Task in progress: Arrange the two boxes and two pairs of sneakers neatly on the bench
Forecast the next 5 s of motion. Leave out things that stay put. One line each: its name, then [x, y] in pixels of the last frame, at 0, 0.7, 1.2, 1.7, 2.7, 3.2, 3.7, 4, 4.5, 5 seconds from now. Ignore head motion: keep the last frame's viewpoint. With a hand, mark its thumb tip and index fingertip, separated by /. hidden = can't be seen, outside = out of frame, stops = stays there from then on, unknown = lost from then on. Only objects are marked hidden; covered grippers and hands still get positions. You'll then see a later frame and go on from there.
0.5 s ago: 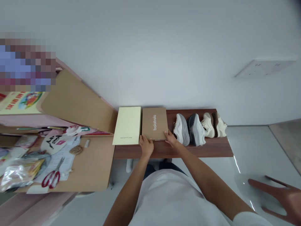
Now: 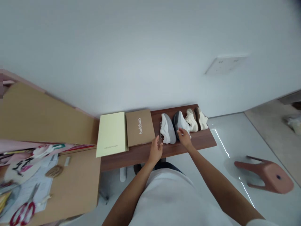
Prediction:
white sneaker with gray sole: [167, 129] [165, 124] [161, 123] stops
white sneaker with gray sole: [182, 124] [179, 122] [175, 119] stops
small cream sneaker: [192, 120] [192, 120] [192, 120] [192, 120] [192, 120] [190, 119] [188, 114] stops
small cream sneaker: [202, 119] [202, 119] [202, 119] [202, 119] [202, 119] [199, 117] [196, 113] stops
left hand: [160, 144]/[158, 136] [166, 138]/[165, 134] [166, 137]/[166, 134] [166, 135]/[166, 134] [187, 134]/[186, 126] [191, 131]/[189, 128] [191, 125]/[190, 118] [190, 123]/[189, 120] [189, 123]/[187, 119] [187, 123]/[187, 118]
right hand: [177, 132]/[178, 129] [183, 135]/[183, 131] [177, 133]/[176, 131] [176, 132]/[174, 131] [197, 128]/[198, 123] [202, 128]/[202, 124] [198, 124]/[195, 118] stops

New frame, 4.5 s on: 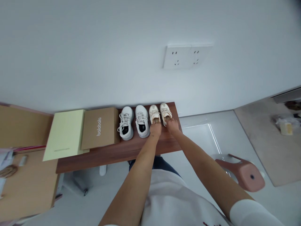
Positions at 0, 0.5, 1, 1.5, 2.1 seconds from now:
small cream sneaker: [155, 115] [154, 115] [154, 117] [154, 115] [161, 120]
small cream sneaker: [166, 114] [166, 114] [166, 115] [166, 114] [174, 119]
left hand: [157, 125]/[158, 120] [156, 125]/[158, 119] [162, 137]/[161, 127] [159, 126]/[156, 121] [159, 129]/[160, 129]
right hand: [166, 124]/[165, 122] [167, 124]/[165, 121] [167, 131]/[167, 126] [165, 124]/[167, 122] [179, 127]/[177, 128]

